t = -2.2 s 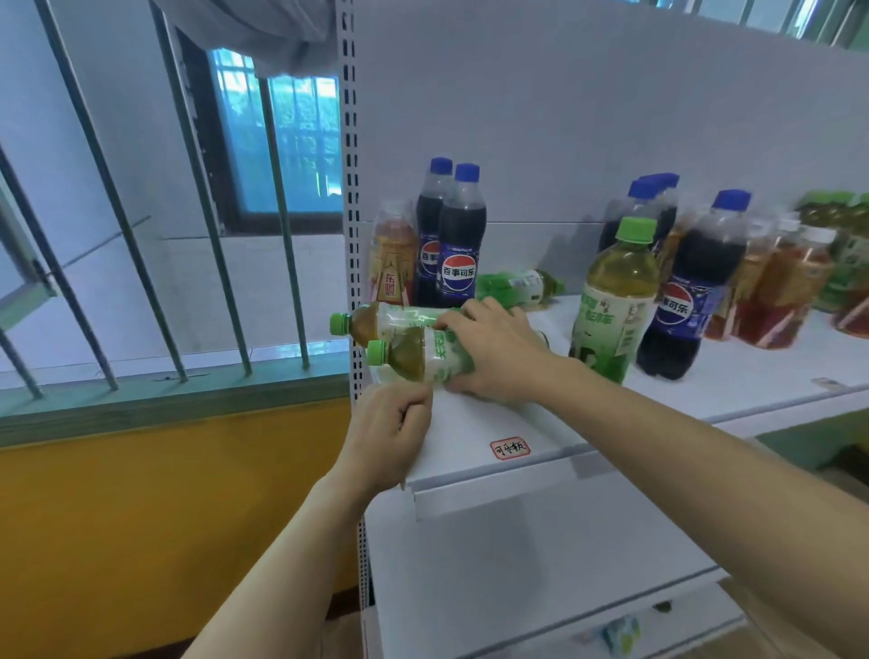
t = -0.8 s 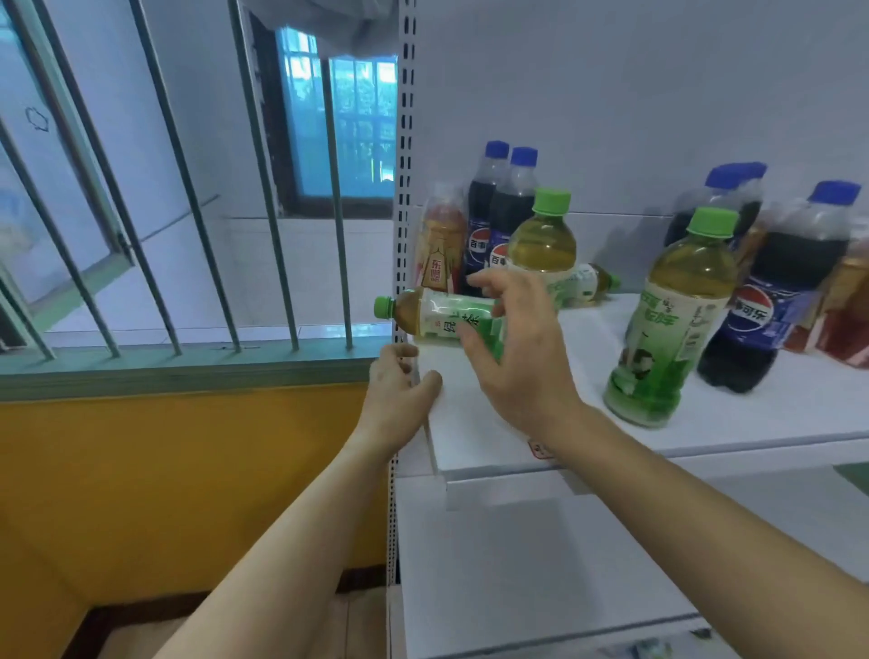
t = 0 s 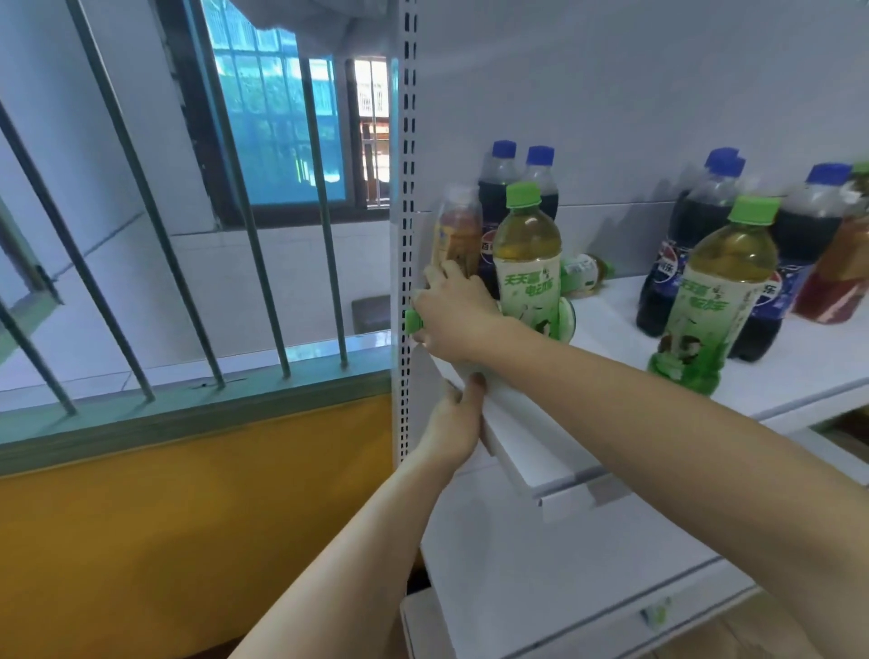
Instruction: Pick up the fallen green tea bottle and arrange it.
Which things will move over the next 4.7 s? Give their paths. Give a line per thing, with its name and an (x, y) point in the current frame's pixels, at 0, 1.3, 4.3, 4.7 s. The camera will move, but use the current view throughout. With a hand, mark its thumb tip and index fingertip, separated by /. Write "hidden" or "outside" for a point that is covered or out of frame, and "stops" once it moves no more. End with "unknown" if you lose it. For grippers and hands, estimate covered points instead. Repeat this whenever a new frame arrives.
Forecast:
green tea bottle: (527, 272) (527, 272) (514, 292) (518, 292)
green tea bottle: (486, 318) (498, 288) (408, 260) (408, 260)
green tea bottle: (581, 274) (581, 274) hidden (553, 265)
left hand: (474, 369)/(471, 376) (473, 372)/(469, 379) (579, 372)/(522, 324) (579, 370)/(520, 323)
right hand: (415, 331)/(423, 305) (428, 295)/(422, 268) unknown

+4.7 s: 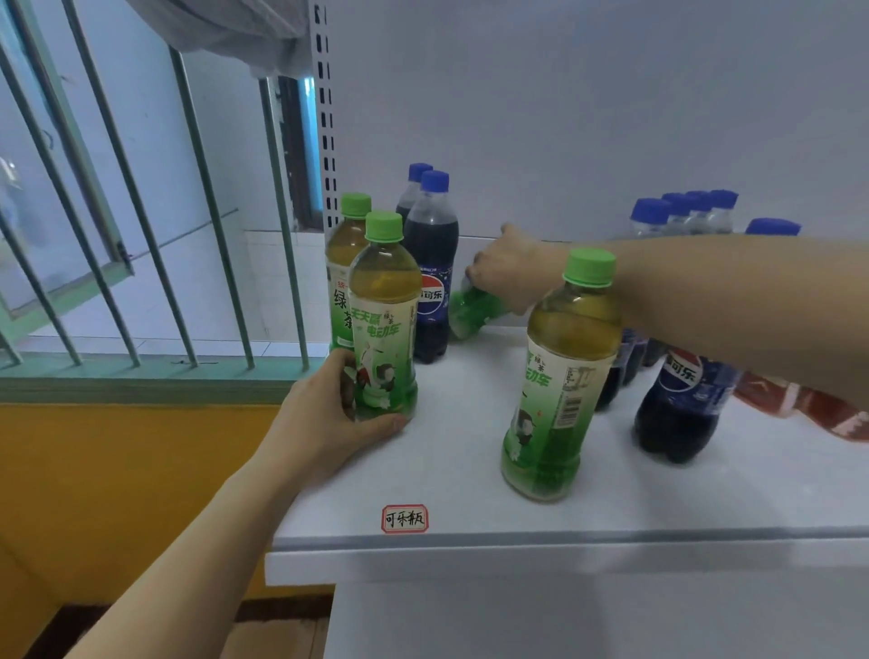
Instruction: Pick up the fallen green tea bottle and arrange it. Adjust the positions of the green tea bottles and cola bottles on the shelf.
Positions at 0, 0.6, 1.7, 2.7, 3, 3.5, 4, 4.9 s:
green tea bottle: (478, 302) (498, 274) stops
green tea bottle: (561, 380) (561, 380) (559, 385) outside outside outside outside outside
left hand: (412, 420)/(377, 356) (411, 420)/(377, 356) (394, 401)/(369, 406) outside/(865, 453) outside outside outside outside
right hand: (504, 289)/(497, 275) (497, 286)/(471, 278) (549, 264)/(543, 260) outside outside outside outside outside

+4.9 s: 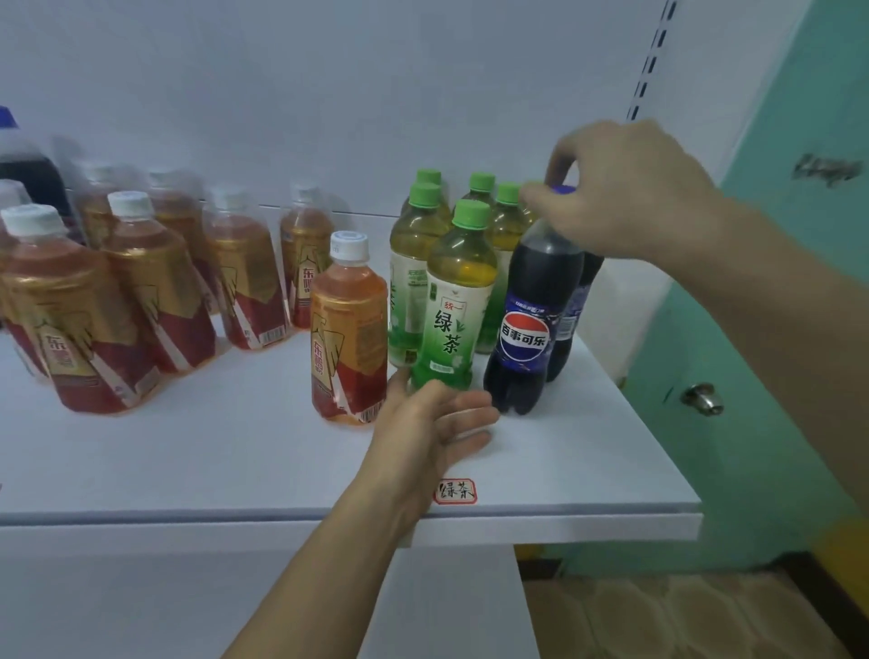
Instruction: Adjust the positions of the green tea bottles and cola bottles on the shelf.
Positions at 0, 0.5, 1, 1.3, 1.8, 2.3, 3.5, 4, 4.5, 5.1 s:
Pepsi cola bottle: (534, 306) (331, 315) (38, 329) outside outside outside hidden hidden hidden hidden
Pepsi cola bottle: (576, 299) (576, 299) (576, 299) (576, 299) (576, 299) (576, 299) (576, 299) (576, 299) (568, 312) (109, 364)

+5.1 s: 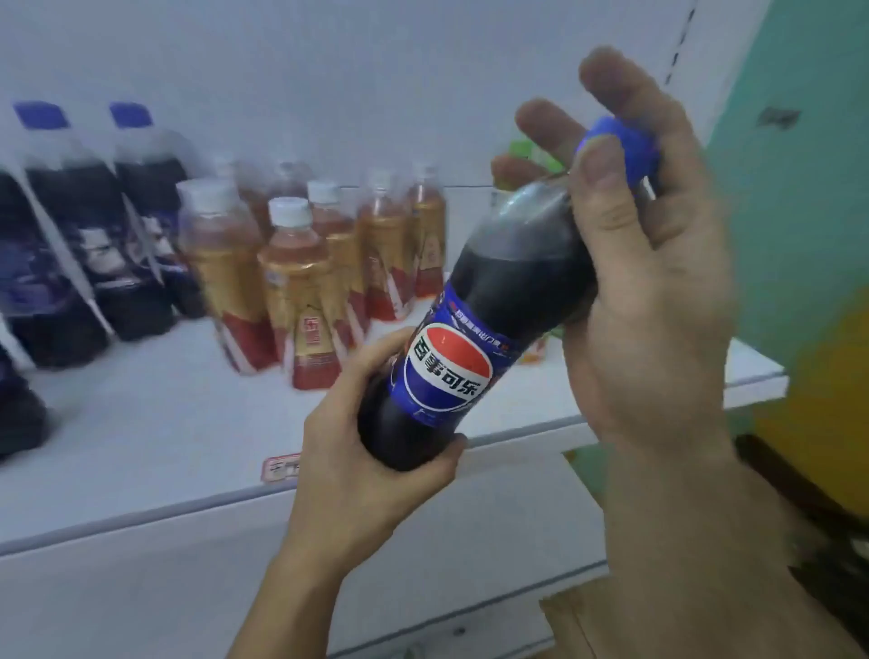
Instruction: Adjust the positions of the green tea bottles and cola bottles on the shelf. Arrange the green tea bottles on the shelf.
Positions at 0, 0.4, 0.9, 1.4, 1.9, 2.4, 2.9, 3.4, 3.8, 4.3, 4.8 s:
green tea bottle: outside outside outside outside outside outside (713, 358) (677, 240) (634, 257) (634, 249) (634, 249)
Pepsi cola bottle: (489, 306) outside outside outside outside outside hidden hidden hidden hidden hidden
left hand: (462, 441)/(416, 332) outside outside outside outside unknown
right hand: (578, 152)/(583, 88) outside outside outside unknown

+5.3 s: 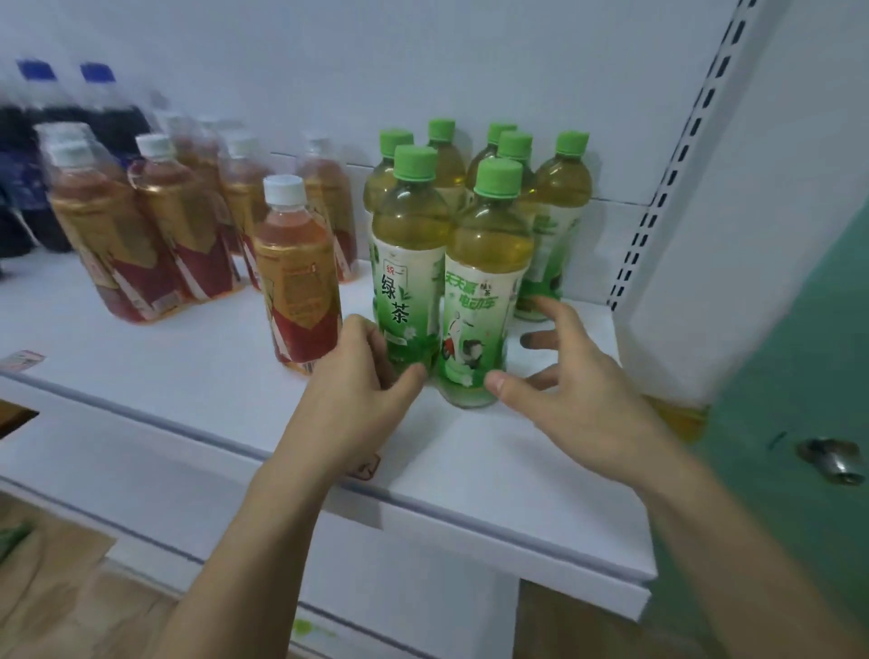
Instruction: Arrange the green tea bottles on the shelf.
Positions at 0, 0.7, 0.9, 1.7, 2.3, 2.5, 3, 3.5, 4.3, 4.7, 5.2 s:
green tea bottle: (481, 288) (438, 264) (428, 256) (436, 256) stops
green tea bottle: (409, 265) (372, 246) (360, 241) stops
green tea bottle: (520, 190) (520, 190) (520, 190) (509, 241) (499, 267) (499, 267) (499, 267) (499, 267) (499, 267) (499, 267) (504, 262)
green tea bottle: (441, 170) (441, 170) (441, 170) (441, 170) (441, 170) (429, 177) (422, 175) (443, 183) stops
green tea bottle: (489, 156) (489, 156) (489, 156) (489, 156) (489, 156) (489, 156) (489, 156) (510, 206) (504, 201) stops
green tea bottle: (554, 228) (554, 228) (554, 228) (554, 228) (554, 228) (554, 228) (554, 228) (554, 228) (565, 222) (567, 221) (578, 232)
left hand: (425, 364)/(384, 360) (384, 343)/(369, 349) (410, 354)/(396, 367) (560, 359)/(556, 361) (601, 364)/(596, 357) (602, 362)/(596, 356) (600, 360)/(592, 354) (601, 362)/(595, 356) (594, 357)/(578, 317) (596, 355)/(572, 309) (598, 373)/(582, 342)
right hand: (487, 371)/(525, 289) (418, 337)/(443, 288) (415, 334)/(437, 284) (484, 144)/(504, 162) (476, 67)/(489, 135) (421, 124)/(421, 121) (423, 141)/(416, 141) (473, 155)/(476, 146) (557, 167)/(552, 159) (544, 162)/(544, 153) (505, 187)/(494, 176)

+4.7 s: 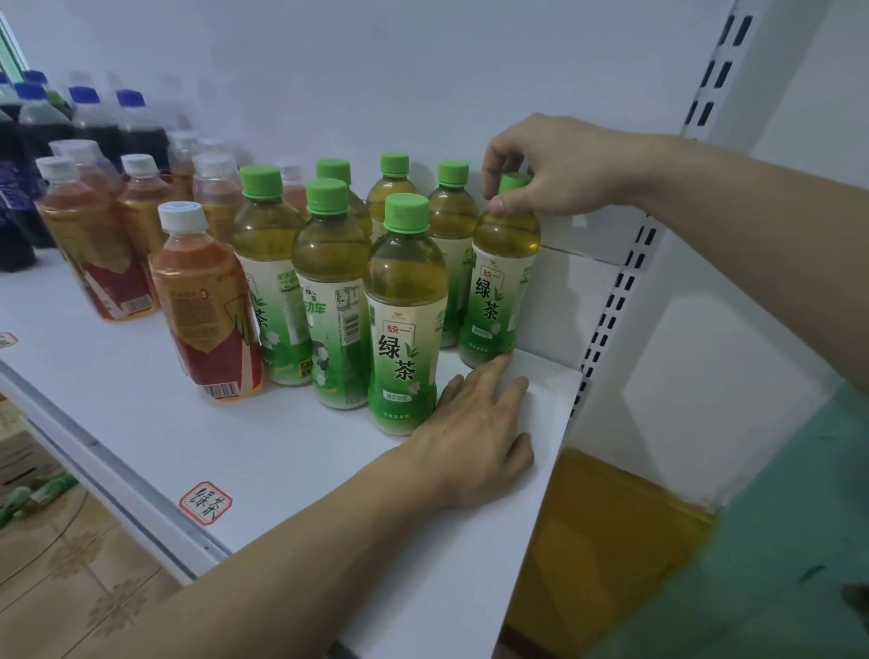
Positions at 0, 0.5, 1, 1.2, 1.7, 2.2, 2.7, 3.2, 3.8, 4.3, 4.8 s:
green tea bottle: (334, 296) (334, 296) (334, 296) (334, 296) (338, 288) (358, 290) (356, 288) (380, 275) (397, 272) stops
green tea bottle: (405, 317) (410, 312) (467, 296) (468, 294) (462, 299) stops
green tea bottle: (352, 207) (352, 207) (352, 207) (352, 207) (352, 207) (352, 207) (352, 207) (352, 207) (352, 207) (352, 207) (370, 257)
left hand: (528, 430)/(520, 371) (520, 453)/(521, 411) (444, 444)/(447, 411) (446, 441)/(449, 408) (351, 427)/(369, 418) (331, 427)/(357, 409) (341, 435)/(367, 417) (359, 423)/(388, 399) (380, 415)/(402, 393) (369, 408)/(388, 390) (367, 410)/(384, 390)
right hand: (488, 208)/(487, 199) (391, 234)/(393, 221) (443, 218)/(452, 204) (445, 220)/(451, 200) (282, 209)/(314, 199) (344, 218)/(334, 212) (347, 218)/(324, 217) (355, 199)/(362, 196) (377, 203)/(371, 204) (323, 179)/(286, 148) (317, 184)/(343, 176)

